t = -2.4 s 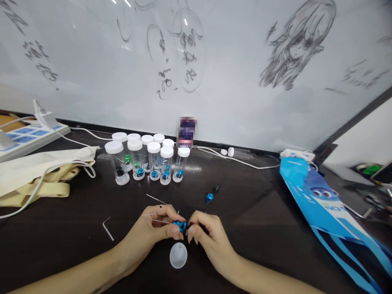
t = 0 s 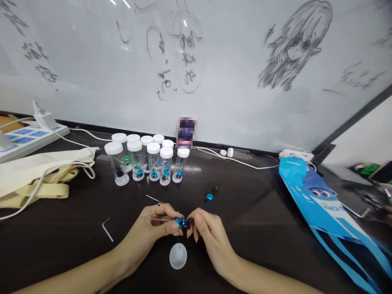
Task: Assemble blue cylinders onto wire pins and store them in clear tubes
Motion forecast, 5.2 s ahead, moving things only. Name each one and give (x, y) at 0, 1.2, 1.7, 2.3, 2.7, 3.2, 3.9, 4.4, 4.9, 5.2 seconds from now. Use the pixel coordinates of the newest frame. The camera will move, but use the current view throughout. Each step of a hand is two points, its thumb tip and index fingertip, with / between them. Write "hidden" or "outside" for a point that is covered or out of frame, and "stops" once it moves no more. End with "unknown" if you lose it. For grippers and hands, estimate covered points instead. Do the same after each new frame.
right hand: (195, 213)/(189, 233) (191, 217)/(187, 227) (195, 213)/(187, 222) (197, 213)/(185, 224) (198, 212)/(184, 223) (191, 215)/(191, 239) (187, 220)/(190, 238) (184, 225)/(189, 233) (189, 219)/(190, 239) (188, 219)/(189, 229)

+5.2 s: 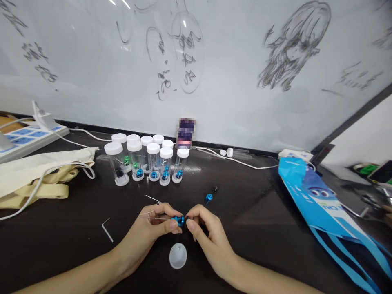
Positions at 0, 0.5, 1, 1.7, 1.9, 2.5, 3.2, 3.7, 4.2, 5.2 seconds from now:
right hand: (188, 218)/(189, 228) (184, 224)/(187, 229) (184, 225)/(189, 232) (194, 215)/(191, 235) (195, 215)/(187, 223) (186, 223)/(188, 233) (184, 224)/(187, 230) (183, 227)/(186, 230) (187, 220)/(189, 235) (195, 214)/(187, 231)

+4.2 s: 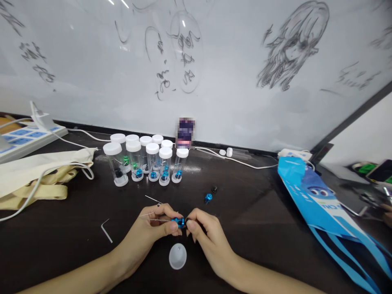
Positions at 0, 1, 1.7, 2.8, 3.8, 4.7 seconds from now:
blue cylinder with wire pin and black tip: (180, 222) (178, 219) (179, 219) (179, 218) (177, 217) (181, 230)
left hand: (182, 224)/(181, 220) (180, 221)/(180, 218) (180, 221)/(179, 218) (180, 220)/(179, 217) (179, 218)/(178, 214) (183, 236)/(185, 226)
right hand: (187, 220)/(189, 235) (195, 214)/(187, 231) (197, 214)/(183, 219) (198, 214)/(181, 214) (203, 214)/(183, 227) (187, 227)/(188, 241)

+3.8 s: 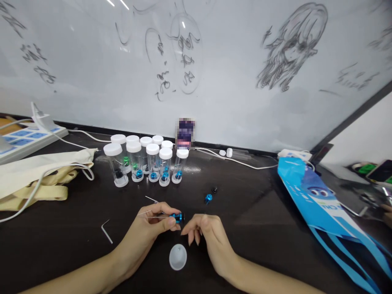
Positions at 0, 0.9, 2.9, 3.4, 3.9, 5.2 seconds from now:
blue cylinder with wire pin and black tip: (178, 217) (181, 231) (158, 234) (158, 233) (158, 232) (187, 263)
clear tube with white base: (238, 156) (238, 156) (238, 156) (238, 156) (242, 156) (209, 168)
left hand: (179, 218)/(178, 214) (183, 237)/(186, 227) (158, 236)/(159, 220) unknown
right hand: (204, 214)/(183, 228) (188, 228)/(188, 242) (315, 168)/(280, 162) (241, 148)/(244, 148) (238, 145)/(240, 144) (198, 230)/(197, 239)

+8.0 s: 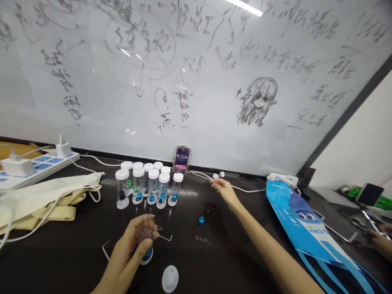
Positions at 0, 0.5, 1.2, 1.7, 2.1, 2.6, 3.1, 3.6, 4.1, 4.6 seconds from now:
blue cylinder with wire pin and black tip: (147, 252) (142, 257) (136, 265) (137, 264) (138, 262) (137, 264) (139, 267) (140, 270) (141, 273) (136, 255)
clear tube with white base: (146, 243) (142, 247) (136, 253) (138, 249) (140, 248) (138, 253) (147, 253) (146, 262) (141, 251) (136, 237)
clear tube with white base: (230, 176) (227, 175) (219, 171) (187, 186) stops
white tube cap: (216, 176) (216, 176) (216, 176) (216, 176) (213, 177) (209, 179) (163, 241) (162, 252) (185, 206) (188, 216)
left hand: (150, 234)/(152, 218) (152, 245)/(157, 240) (149, 254)/(155, 251) (149, 250)/(154, 251) (150, 250)/(154, 249) (152, 253)/(156, 248) (147, 262)/(163, 252) (151, 271)/(171, 253) (145, 226)/(159, 225) (145, 224)/(145, 223)
right hand: (211, 182)/(210, 180) (225, 174)/(227, 172) (215, 172)/(216, 169) (190, 196)/(190, 185) (210, 171)/(211, 169) (204, 180)/(206, 173) (159, 259)/(152, 229) (156, 270)/(146, 247) (179, 211)/(179, 204) (172, 239)/(170, 240)

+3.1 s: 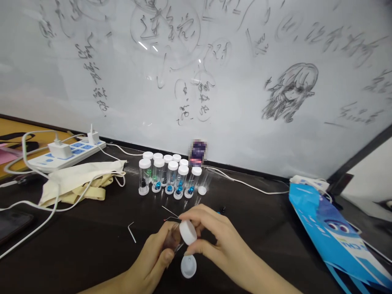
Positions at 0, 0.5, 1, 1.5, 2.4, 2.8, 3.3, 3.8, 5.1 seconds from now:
blue cylinder with wire pin and black tip: (164, 251) (165, 254) (166, 257) (161, 240) (174, 242) (168, 249) hidden hidden hidden
clear tube with white base: (176, 242) (177, 250) (168, 238) (163, 224) (180, 241) (179, 244) (182, 242) (179, 245) (139, 186)
white tube cap: (188, 232) (187, 242) (207, 200) (210, 211) (219, 235) (203, 226) (198, 233) (197, 232) (142, 171)
small silver hex key: (183, 227) (183, 227) (183, 227) (179, 226) (189, 237) hidden hidden hidden hidden
left hand: (173, 249)/(186, 242) (178, 258)/(194, 244) (168, 214)/(181, 216) (168, 213)/(167, 212) (190, 257)/(185, 237) (188, 257)/(185, 241) (185, 252)/(192, 240) (186, 249)/(191, 251) (147, 184)/(138, 179)
right hand: (184, 249)/(178, 219) (184, 258)/(174, 235) (201, 205)/(201, 198) (190, 230)/(188, 230) (196, 240)/(193, 240) (196, 234)/(184, 216) (189, 248)/(179, 219) (191, 248)/(183, 226) (220, 217)/(218, 216)

